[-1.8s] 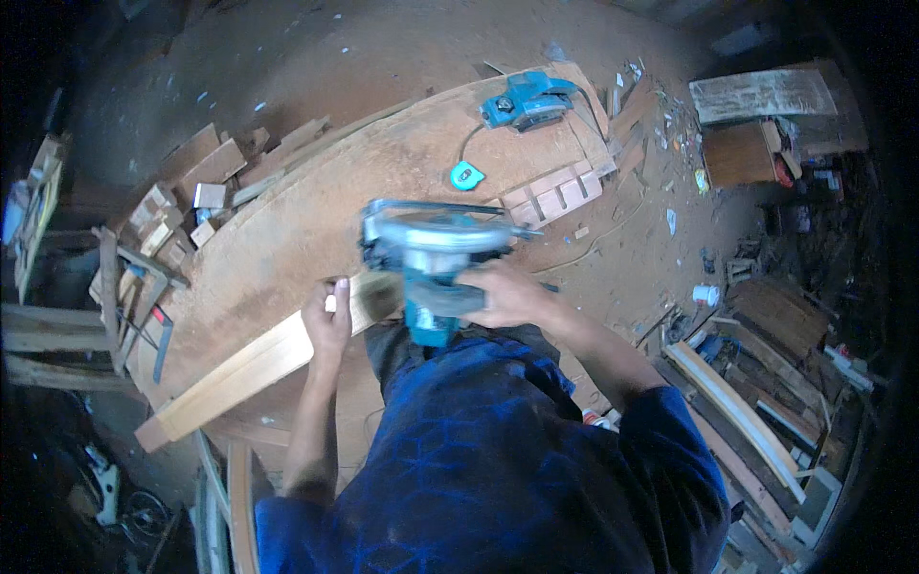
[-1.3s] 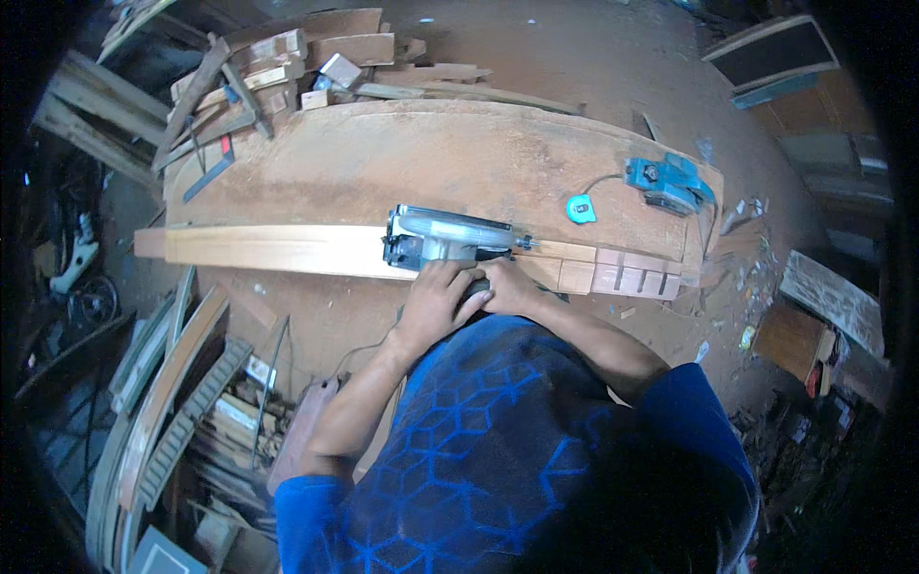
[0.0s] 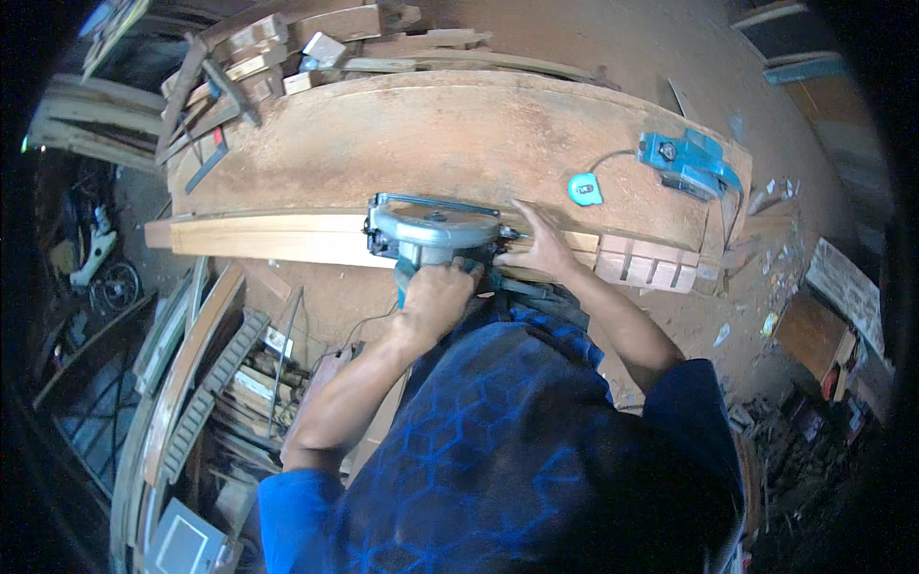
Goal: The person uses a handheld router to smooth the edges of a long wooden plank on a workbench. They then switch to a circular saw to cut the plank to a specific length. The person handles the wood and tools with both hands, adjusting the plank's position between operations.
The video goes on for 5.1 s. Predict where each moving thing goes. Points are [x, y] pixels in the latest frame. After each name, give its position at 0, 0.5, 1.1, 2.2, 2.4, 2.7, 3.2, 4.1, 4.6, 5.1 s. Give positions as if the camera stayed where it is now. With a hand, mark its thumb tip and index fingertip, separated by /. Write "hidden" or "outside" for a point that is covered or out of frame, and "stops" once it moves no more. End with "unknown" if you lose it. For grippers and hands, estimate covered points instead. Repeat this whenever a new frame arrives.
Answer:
teal circular saw: [437, 241] [425, 258] [451, 277] [455, 279] [454, 282] [456, 280] [458, 281] [444, 274] [534, 341] [568, 371]
pair of long pale yellow wooden planks: [356, 238] [356, 238] [356, 238] [356, 238] [356, 238] [356, 238] [356, 238] [356, 238] [356, 238] [404, 230]
left hand: [464, 286]/[468, 275] [427, 321]/[458, 293] [459, 341]/[484, 312] [467, 340]/[488, 312] [466, 344]/[493, 313] [466, 339]/[488, 310] [455, 339]/[490, 311] [432, 340]/[449, 315] [466, 298]/[472, 272] [526, 263]/[523, 217]
right hand: [501, 250]/[512, 206] [502, 253]/[498, 205] [536, 276]/[524, 222] [533, 276]/[528, 221] [537, 293]/[547, 261] [534, 272]/[529, 294] [537, 266]/[523, 298] [458, 364]/[472, 324] [508, 384]/[547, 355] [571, 392]/[561, 383]

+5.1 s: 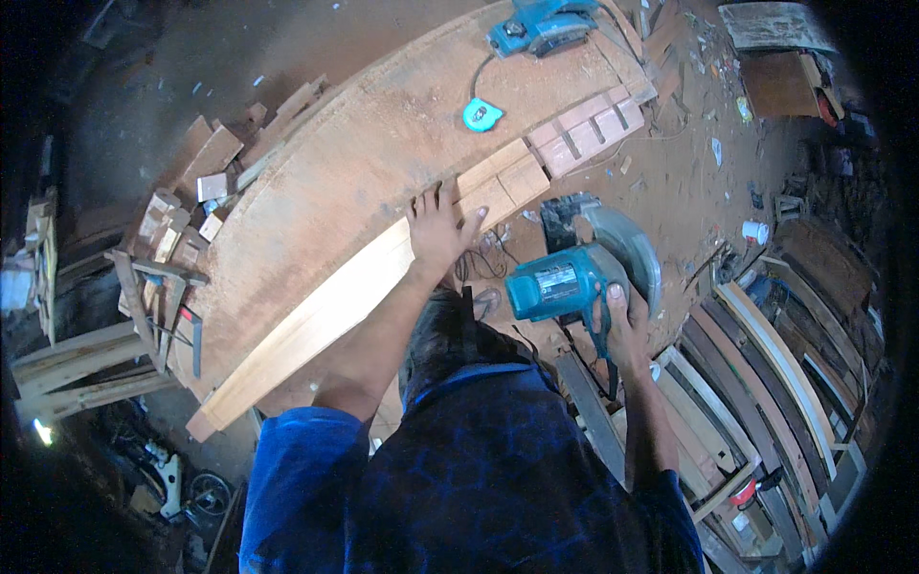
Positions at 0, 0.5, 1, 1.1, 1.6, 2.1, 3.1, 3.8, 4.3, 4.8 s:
teal circular saw: [592, 270] [544, 243] [535, 240] [533, 239] [531, 234] [535, 221] [486, 174] [534, 238] [510, 211] [492, 186]
pair of long pale yellow wooden planks: [373, 273] [372, 280] [365, 286] stops
left hand: [484, 214]/[449, 180] [488, 219]/[454, 179] [485, 218]/[455, 179] [486, 217]/[455, 179] [486, 219]/[457, 180] [488, 218]/[456, 176] [482, 234]/[459, 184] [484, 222]/[452, 179] [466, 217]/[456, 177] [478, 229]/[454, 182]
right hand: [609, 285]/[597, 287] [568, 266]/[559, 263] [572, 254]/[562, 245] [570, 254]/[560, 245] [569, 247]/[561, 243] [582, 235]/[577, 229] [519, 167]/[525, 180] [570, 255]/[565, 252] [550, 213]/[553, 209] [534, 191]/[534, 201]

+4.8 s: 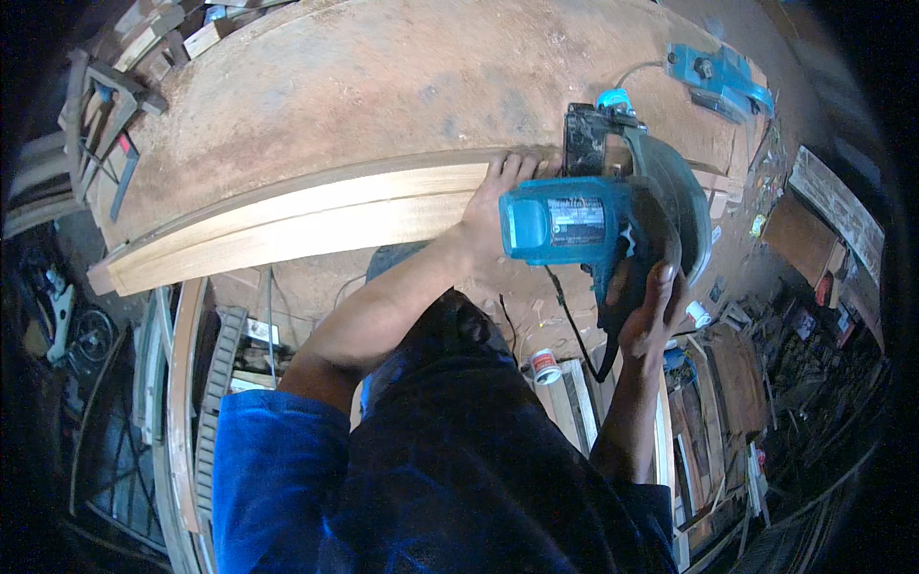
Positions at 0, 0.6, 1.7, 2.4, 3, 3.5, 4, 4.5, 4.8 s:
teal circular saw: [615, 211] [600, 280] [605, 210] [605, 290] [611, 271] [613, 249] [619, 214] [629, 357] [579, 402]
pair of long pale yellow wooden planks: [366, 208] [362, 210] [367, 211] [376, 207] [363, 210] [361, 211] [360, 212] [358, 208] [377, 188]
left hand: [547, 220]/[557, 158] [548, 215]/[552, 158] [541, 233]/[559, 175] [557, 217]/[548, 152] [556, 212]/[551, 152] [555, 206]/[551, 151] [542, 217]/[551, 156] [546, 220]/[549, 158] [361, 240]/[366, 202]
right hand: [664, 264]/[638, 253] [637, 332]/[621, 301] [638, 280]/[636, 253] [626, 335]/[619, 316] [646, 317]/[628, 288] [647, 307]/[642, 277] [661, 269]/[637, 241] [647, 402]/[631, 374] [594, 418]/[579, 404]

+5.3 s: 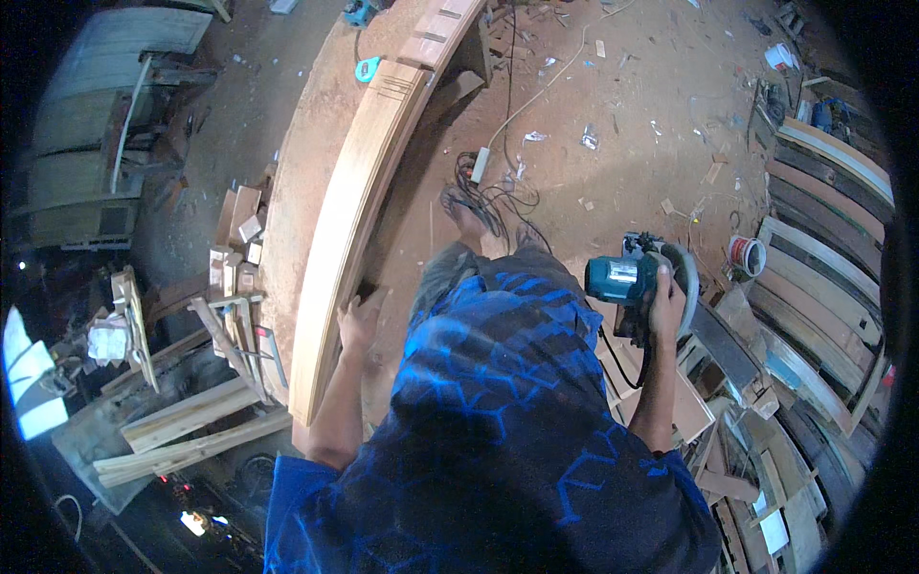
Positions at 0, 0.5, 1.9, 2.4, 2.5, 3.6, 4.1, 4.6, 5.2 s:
teal circular saw: [642, 281] [644, 284] [622, 223] [595, 213] [591, 213] [529, 202] [420, 179] [352, 176] [352, 149]
pair of long pale yellow wooden planks: [342, 230] [345, 238] [276, 367] [349, 325] [352, 327] [346, 258] [335, 276] [323, 270] [328, 251]
left hand: [380, 310]/[358, 298] [362, 302]/[317, 277] [258, 369]/[264, 365] [312, 339]/[323, 330] [313, 339]/[327, 330] [355, 261]/[317, 256] [378, 246]/[340, 210] [359, 205]/[338, 194] [369, 191]/[354, 188]
right hand: [665, 268]/[652, 280] [661, 246]/[652, 252] [622, 188]/[624, 209] [607, 186]/[605, 193] [602, 189]/[601, 199] [534, 191]/[545, 202] [417, 188]/[448, 177] [340, 197]/[375, 186] [313, 193]/[353, 183]

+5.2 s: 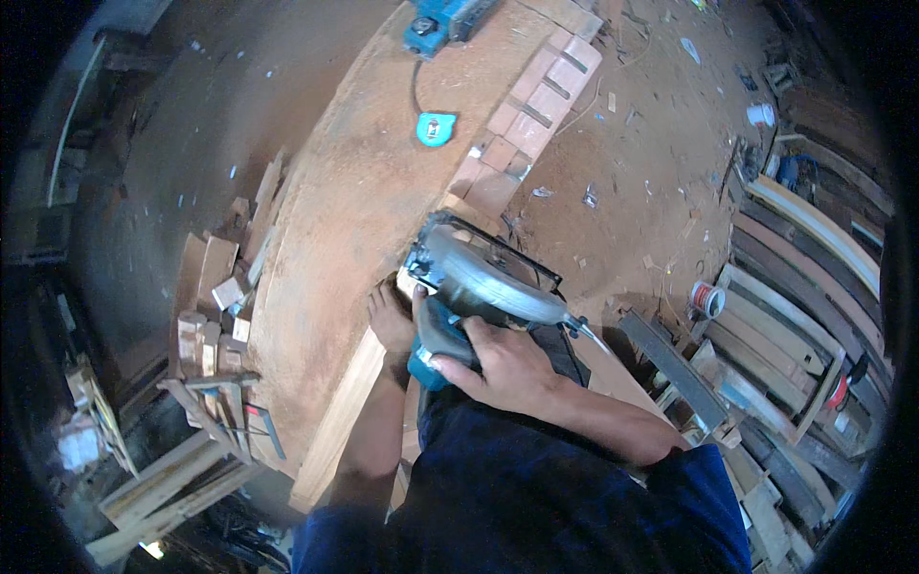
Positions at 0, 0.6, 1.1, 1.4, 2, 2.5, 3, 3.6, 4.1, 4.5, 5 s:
teal circular saw: [474, 294] [466, 277] [446, 267] [433, 255] [488, 311] [477, 297] [454, 282] [414, 256] [522, 324] [535, 324] [471, 302]
pair of long pale yellow wooden planks: [370, 359] [364, 363] [359, 371] [357, 378] [394, 317] [389, 314] hidden hidden [382, 358] [383, 361] [384, 337]
left hand: [417, 288]/[391, 277] [416, 294]/[394, 281] [415, 295]/[397, 282] [410, 295]/[394, 284] [380, 325]/[374, 315] [377, 322]/[373, 313] unknown
right hand: [438, 363]/[470, 334] [411, 348]/[443, 324] [390, 340]/[422, 313] [374, 331]/[406, 304] [458, 379]/[483, 343] [426, 372]/[461, 345] [398, 353]/[431, 323] [349, 330]/[384, 306] [541, 361]/[551, 337] [554, 352]/[559, 344] [462, 353]/[490, 329]

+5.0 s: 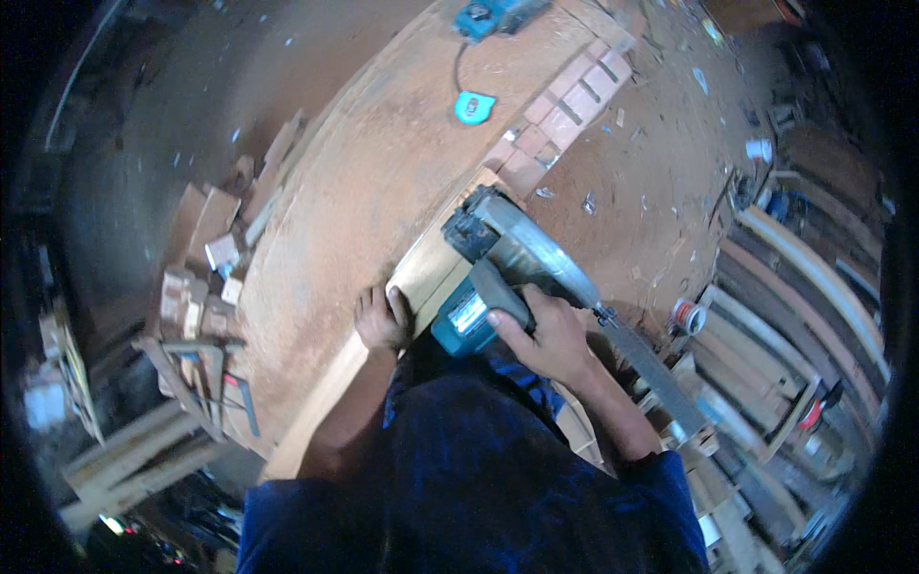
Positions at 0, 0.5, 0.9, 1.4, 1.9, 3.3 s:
teal circular saw: [505, 270] [518, 248] [504, 240] [482, 216] [534, 289] [597, 275]
pair of long pale yellow wooden planks: [391, 309] [388, 280] [343, 357] [347, 359] [388, 312] [420, 248]
left hand: [394, 291]/[386, 283] [384, 292]/[374, 283] [384, 304]/[373, 293] [384, 303]/[373, 293] [395, 292]/[384, 285] [444, 288]/[380, 249]
right hand: [495, 319]/[518, 300] [458, 311]/[483, 296] [443, 300]/[468, 277] [419, 273]/[448, 269] [535, 347]/[547, 309] [571, 270]/[576, 262]

